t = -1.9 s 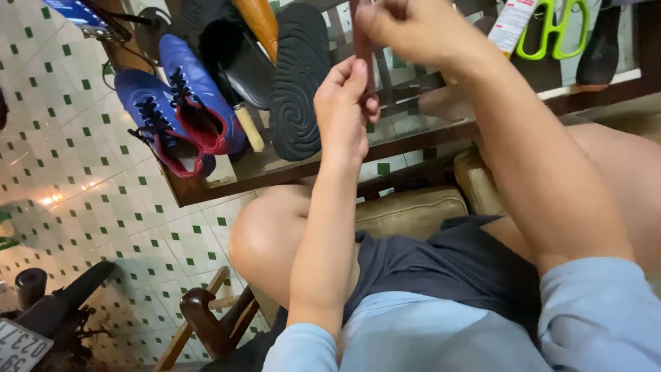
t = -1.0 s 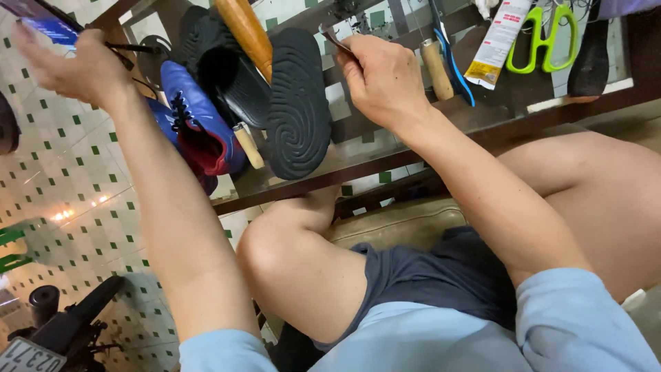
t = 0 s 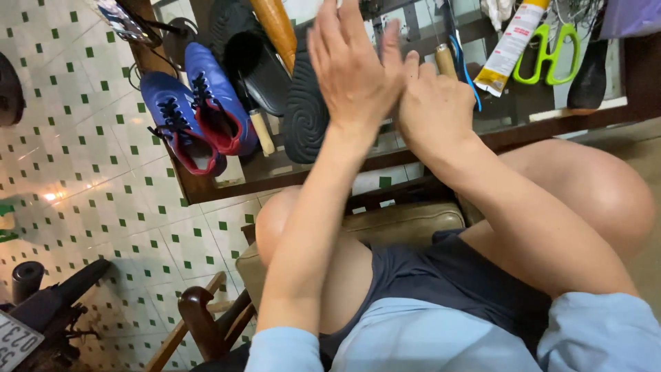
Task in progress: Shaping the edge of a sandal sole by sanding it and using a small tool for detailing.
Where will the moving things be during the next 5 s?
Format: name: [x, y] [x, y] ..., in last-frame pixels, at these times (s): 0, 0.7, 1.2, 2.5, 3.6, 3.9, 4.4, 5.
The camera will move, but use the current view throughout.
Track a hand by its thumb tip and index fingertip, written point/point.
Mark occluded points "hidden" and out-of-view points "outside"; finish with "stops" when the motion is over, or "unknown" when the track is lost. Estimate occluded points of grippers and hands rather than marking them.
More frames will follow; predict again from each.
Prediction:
black rubber slide sandal: [307, 99] [307, 99] [307, 99] [307, 99] [337, 69] [328, 90] [332, 73] [322, 108]
folded reddish-brown sandpaper strip: hidden hidden hidden [392, 56] [382, 57] [379, 62] [375, 69] [388, 42]
left hand: [399, 22]/outside [476, 108]/[460, 41] [477, 115]/[461, 45] [335, 83]/[347, 91] [338, 76]/[334, 35] [334, 75]/[325, 51] [333, 81]/[320, 38] [330, 80]/[339, 85]
right hand: [411, 83]/[414, 48] [418, 76]/[420, 69] [445, 39]/[433, 46] [393, 68]/[408, 39] [399, 53]/[392, 52] [396, 71]/[391, 60] [388, 71]/[384, 62] [414, 30]/[392, 33]

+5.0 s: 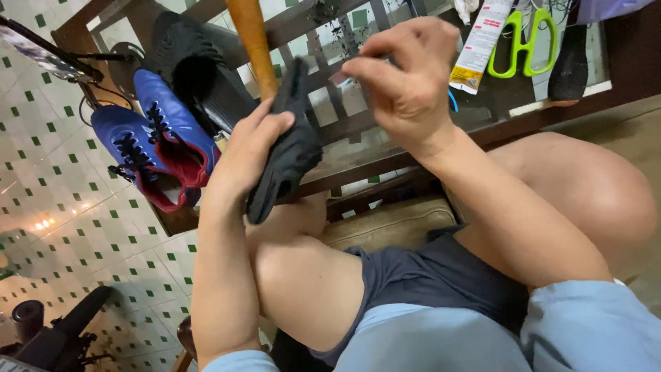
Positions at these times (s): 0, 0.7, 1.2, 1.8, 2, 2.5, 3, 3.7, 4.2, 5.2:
black rubber slide sandal: [286, 143] [313, 117] [316, 116] [320, 122] [322, 126] [323, 128] [324, 133] [312, 128] [319, 129] [323, 136]
folded reddish-brown sandpaper strip: [342, 75] [332, 118] [349, 92] [360, 85] [370, 67] [351, 101] [368, 77] [380, 55] [360, 88] [370, 82]
left hand: [287, 117]/[301, 115] [309, 127]/[316, 76] [317, 126]/[319, 75] [325, 126]/[327, 81] [325, 127]/[331, 84] [324, 125]/[334, 92] [325, 130]/[331, 93] [305, 129]/[323, 86] [317, 134]/[326, 90] [325, 135]/[329, 94]
right hand: [369, 59]/[345, 65] [326, 102]/[342, 103] [347, 75]/[351, 80] [341, 89]/[355, 88] [368, 53]/[373, 61] [348, 88]/[356, 85] [371, 57]/[369, 66] [403, 35]/[378, 47] [367, 72]/[363, 76] [370, 66]/[371, 68]

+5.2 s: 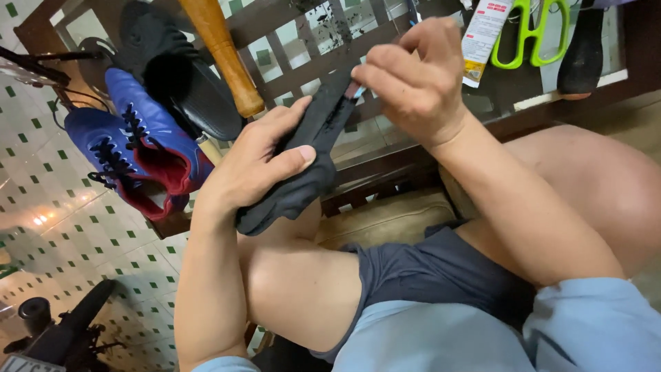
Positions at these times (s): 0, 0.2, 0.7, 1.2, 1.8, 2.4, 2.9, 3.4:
black rubber slide sandal: [309, 145] [306, 140] [311, 146] [311, 145] [316, 148] [334, 132] [330, 133] [323, 139]
folded reddish-brown sandpaper strip: [356, 89] [340, 112] [350, 101] [360, 81] [371, 75] [362, 60] [368, 116] [365, 147]
left hand: [309, 148]/[314, 97] [306, 143]/[309, 91] [314, 149]/[318, 96] [310, 149]/[316, 98] [305, 162]/[317, 99] [361, 160]/[335, 67] [324, 173]/[351, 101] [319, 173]/[348, 102]
right hand: [356, 72]/[357, 71] [335, 104]/[344, 90] [338, 91]/[347, 82] [357, 74]/[360, 68] [392, 49]/[373, 54] [377, 58]/[369, 57] [372, 103]/[365, 98] [368, 138]/[357, 121]

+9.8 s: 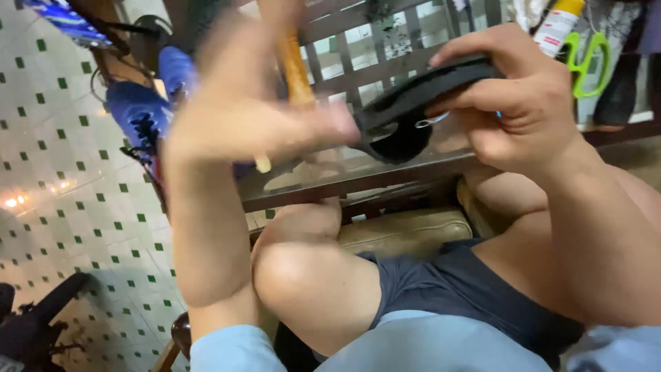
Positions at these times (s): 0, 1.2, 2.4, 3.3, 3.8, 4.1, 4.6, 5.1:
black rubber slide sandal: [418, 103] [388, 189] [383, 174] [385, 157] [384, 154] [390, 152] [386, 155] [389, 148]
folded reddish-brown sandpaper strip: [436, 115] [465, 116] hidden [440, 99] [446, 111] [459, 87] [442, 120] [437, 131]
left hand: [353, 122]/outside [442, 168]/[425, 108] [418, 165]/[407, 85] [410, 178]/[417, 95] [413, 173]/[412, 96] [415, 172]/[414, 93] [415, 179]/[408, 96] [417, 168]/[419, 126]
right hand: [479, 123]/[430, 108] [473, 95]/[473, 99] [420, 113]/[424, 116] [484, 63]/[437, 88] [474, 78]/[455, 93] [494, 37]/[475, 67] [460, 101]/[453, 101] [447, 99]/[452, 108]

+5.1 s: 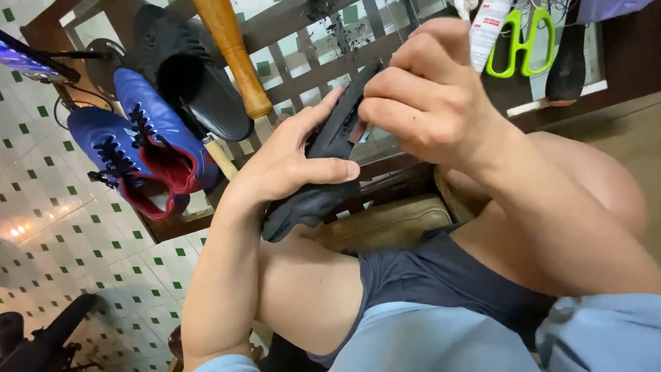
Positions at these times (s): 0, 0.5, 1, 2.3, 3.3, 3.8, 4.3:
folded reddish-brown sandpaper strip: [360, 131] [377, 103] [374, 90] [382, 85] [387, 72] [379, 79] [373, 88]
left hand: [355, 168]/[360, 124] [361, 173]/[348, 92] [357, 170]/[348, 89] [361, 176]/[346, 89] [358, 177]/[338, 89] [356, 171]/[332, 86] [353, 167]/[335, 84]
right hand: [359, 100]/[376, 106] [376, 60]/[387, 76] [383, 59]/[392, 69] [400, 51]/[389, 68] [404, 28]/[390, 62] [388, 47]/[385, 70] [368, 64]/[376, 80]

